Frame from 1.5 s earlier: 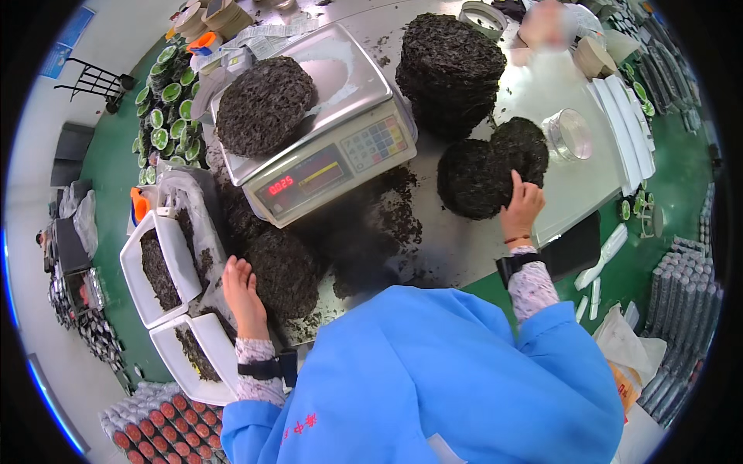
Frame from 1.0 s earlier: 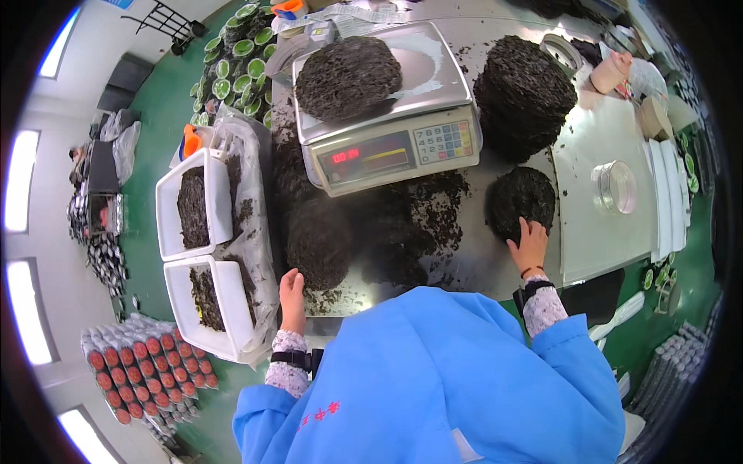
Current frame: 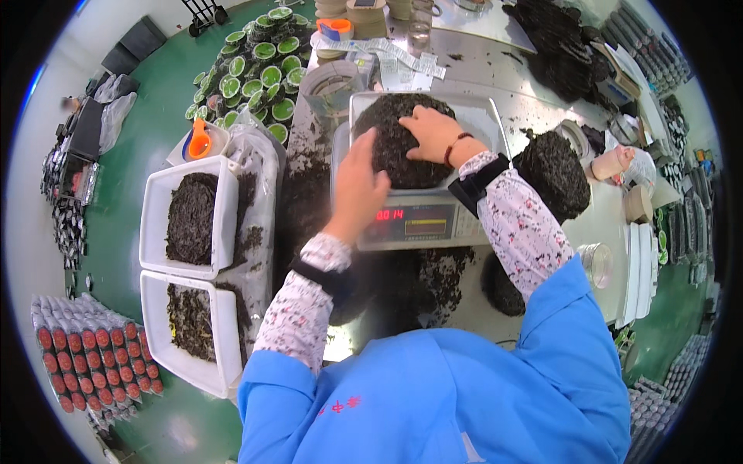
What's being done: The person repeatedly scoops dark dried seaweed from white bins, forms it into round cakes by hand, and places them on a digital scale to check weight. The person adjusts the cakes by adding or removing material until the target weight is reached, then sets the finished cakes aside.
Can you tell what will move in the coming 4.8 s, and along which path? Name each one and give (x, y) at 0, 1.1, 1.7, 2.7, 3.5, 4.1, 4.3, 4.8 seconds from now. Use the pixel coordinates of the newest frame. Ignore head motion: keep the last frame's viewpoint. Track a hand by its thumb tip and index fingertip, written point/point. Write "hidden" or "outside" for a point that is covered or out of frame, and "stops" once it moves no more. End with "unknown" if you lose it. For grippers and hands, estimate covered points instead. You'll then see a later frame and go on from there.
round dried seaweed cake: (404, 139) (406, 140) (403, 139) (517, 297) stops
round dried seaweed cake: (326, 287) (326, 287) (326, 287) (331, 300) (429, 279) (440, 215) (434, 117) (413, 156)
round dried seaweed cake: hidden hidden hidden hidden (337, 279) (278, 270) (276, 260) (351, 212)
left hand: (382, 172)/(370, 131) (413, 162)/(393, 111) (296, 307)/(283, 295) (315, 311)/(287, 298) (353, 320)/(345, 300) (247, 297)/(247, 288) (236, 298)/(237, 286) (281, 275)/(295, 262)
right hand: (412, 155)/(405, 124) (443, 104)/(436, 99) (399, 157)/(410, 120) (456, 314)/(449, 298) (463, 290)/(464, 277) (489, 240)/(496, 218) (491, 174)/(471, 146) (395, 226)/(407, 170)

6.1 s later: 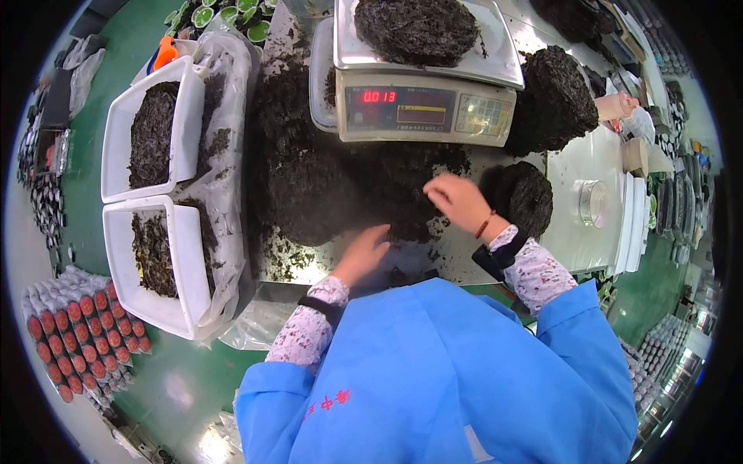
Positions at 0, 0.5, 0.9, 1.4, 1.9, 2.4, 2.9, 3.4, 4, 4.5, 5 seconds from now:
round dried seaweed cake: (414, 28) (461, 88) (528, 200) stops
round dried seaweed cake: (311, 200) (311, 200) (314, 199) (292, 201) (385, 100) hidden hidden hidden hidden hidden hidden
round dried seaweed cake: hidden hidden hidden hidden (232, 194) (323, 134) (444, 27) stops
round dried seaweed cake: hidden hidden hidden hidden (315, 201) (315, 201) (315, 201) (310, 197) (414, 128) (489, 111) (488, 119)
left hand: (387, 246)/(385, 224) (304, 219)/(273, 215) (295, 218)/(263, 214) (305, 260)/(281, 206) (216, 231)/(204, 209) (282, 212)/(306, 179) (307, 230)/(277, 220) (291, 215)/(296, 206) (330, 237)/(332, 215) (303, 220)/(274, 210) (293, 216)/(288, 205)
right hand: (432, 196)/(429, 186) (499, 131)/(474, 97) (530, 237)/(543, 214) (316, 270)/(304, 213) (454, 108)/(442, 84) (377, 118)/(377, 76) (404, 138)/(393, 117) (347, 226)/(329, 203) (451, 148)/(457, 131) (537, 144)/(540, 124) (535, 156)/(535, 133)

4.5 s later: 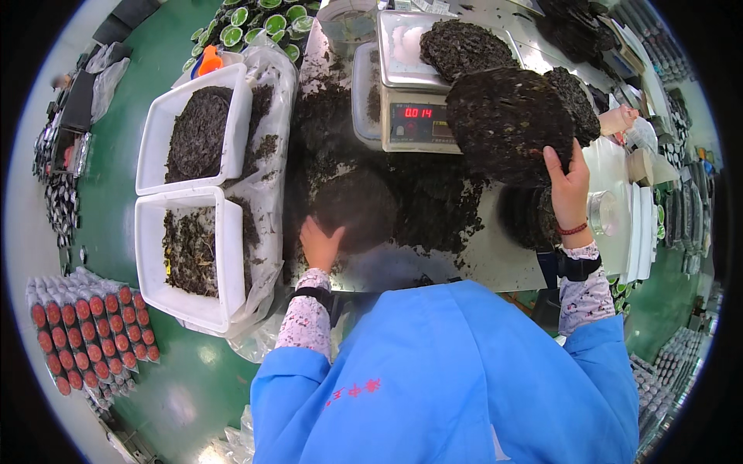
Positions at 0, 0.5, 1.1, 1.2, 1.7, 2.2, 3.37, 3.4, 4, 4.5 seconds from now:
round dried seaweed cake: (467, 50) (467, 50) (467, 50) (467, 50) (524, 115) (543, 212) (543, 212) (543, 212) (543, 212) hidden
round dried seaweed cake: (509, 125) (509, 132) (351, 177) (345, 167) (408, 63) (432, 60) (432, 60) (432, 60) (455, 93) (548, 209)
round dried seaweed cake: (354, 209) (357, 212) hidden hidden hidden (436, 128) (398, 223) (398, 223) (365, 88) (445, 58)
left hand: (338, 229)/(310, 218) (331, 223)/(326, 213) (326, 214)/(314, 189) (315, 198)/(306, 175) (390, 52)/(382, 50) (424, 135)/(428, 105) (373, 246)/(374, 220) (371, 246)/(372, 220) (324, 89)/(332, 82) (337, 197)/(306, 184)
right hand: (549, 147)/(550, 131) (549, 155)/(547, 138) (396, 148)/(398, 125) (408, 124)/(413, 95) (557, 156)/(566, 120) (485, 188)/(490, 147) (477, 139)/(463, 135) (486, 137)/(472, 133) (482, 123)/(467, 98) (554, 242)/(567, 215)

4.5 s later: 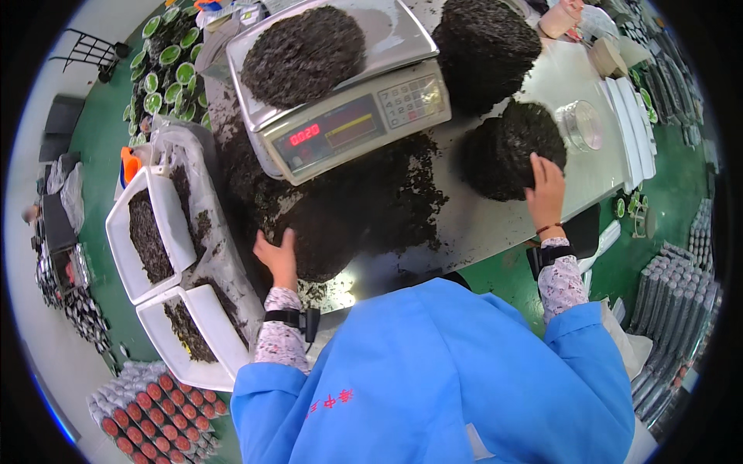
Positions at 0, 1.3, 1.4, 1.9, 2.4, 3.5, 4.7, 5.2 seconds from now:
round dried seaweed cake: (304, 56) (304, 56) (304, 56) (304, 56) (304, 56) (304, 56) (504, 153) (496, 159)
round dried seaweed cake: (319, 238) (310, 244) (310, 218) (359, 183) (365, 183) (291, 222) (312, 44) (312, 44)
left hand: (290, 232)/(259, 232) (305, 265)/(295, 248) (333, 274)/(303, 247) (336, 267)/(326, 243) (338, 262)/(329, 243) (235, 289)/(248, 260) (326, 235)/(316, 204) (164, 250)/(149, 255)
right hand: (530, 188)/(533, 155) (340, 237)/(323, 222) (338, 220)/(333, 207) (384, 195)/(380, 179) (387, 195)/(383, 178) (287, 198)/(279, 187) (506, 191)/(514, 159) (523, 166)/(529, 148)

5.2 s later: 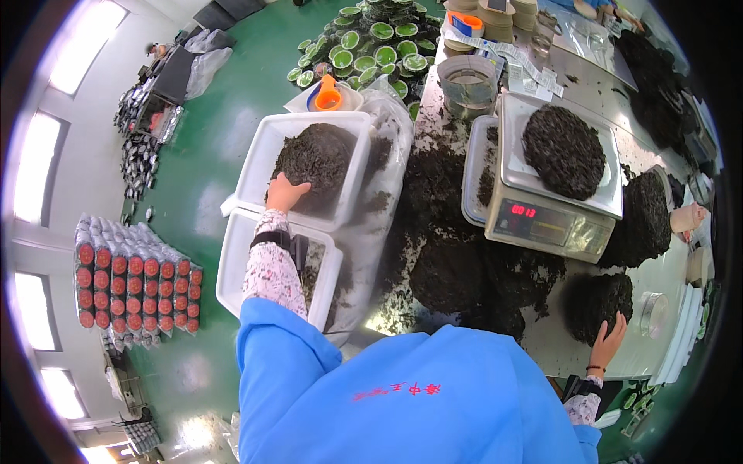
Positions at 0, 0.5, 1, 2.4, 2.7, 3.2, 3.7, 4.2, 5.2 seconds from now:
round dried seaweed cake: (313, 159) (310, 159) (301, 131) (563, 162) (563, 162) (563, 162) (563, 162) (563, 162) (554, 170)
clump of dried seaweed: hidden hidden hidden (502, 297) (511, 299) (596, 161) hidden hidden hidden
clump of dried seaweed: hidden hidden hidden hidden hidden (504, 236) (524, 246) (592, 168) hidden
left hand: (308, 185)/(285, 176) (284, 169)/(283, 160) (279, 161)/(294, 138) (481, 323)/(473, 297) (487, 310)/(481, 292) (504, 248)/(502, 233) (514, 259)/(513, 236) (500, 277)/(503, 263) (430, 277)/(422, 255)
right hand: (609, 323)/(620, 312) (589, 297)/(599, 282) (585, 212)/(605, 183) (512, 306)/(522, 285) (530, 303)/(536, 293) (603, 171)/(608, 158) (544, 253)/(547, 236) (613, 177)/(608, 167) (576, 204)/(564, 180)

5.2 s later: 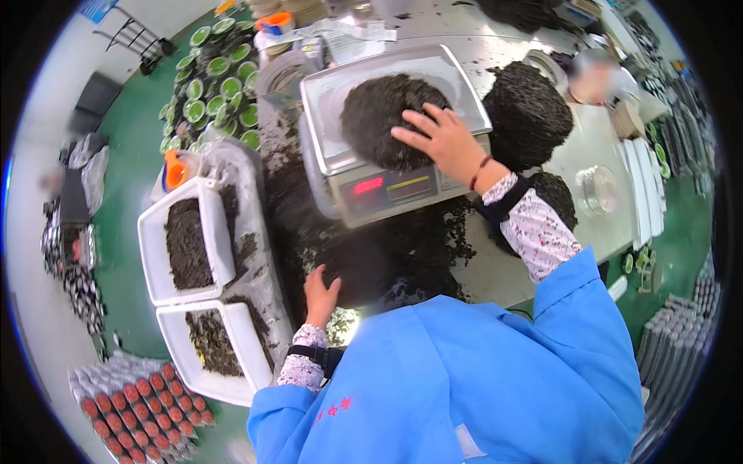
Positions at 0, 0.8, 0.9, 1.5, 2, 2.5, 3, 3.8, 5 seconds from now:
round dried seaweed cake: (395, 122) (529, 214) stops
round dried seaweed cake: (187, 242) (187, 242) (187, 242) (187, 242) (190, 243) (190, 248) (307, 123) (379, 116) (379, 116)
clump of dried seaweed: hidden hidden hidden hidden hidden hidden hidden (425, 277) (395, 159)
left hand: (338, 282)/(321, 266) (327, 287)/(322, 280) (327, 288)/(324, 279) (349, 284)/(345, 264) (214, 228)/(189, 225) (164, 250)/(164, 252) (239, 225)/(241, 205) (417, 292)/(402, 270) (381, 159)/(368, 142)
right hand: (426, 144)/(395, 131) (569, 137)/(584, 112) (489, 183)/(491, 156) (359, 289)/(348, 272) (382, 263)/(376, 258) (383, 263)/(375, 251) (348, 139)/(344, 120) (431, 259)/(441, 252) (400, 117)/(412, 98)

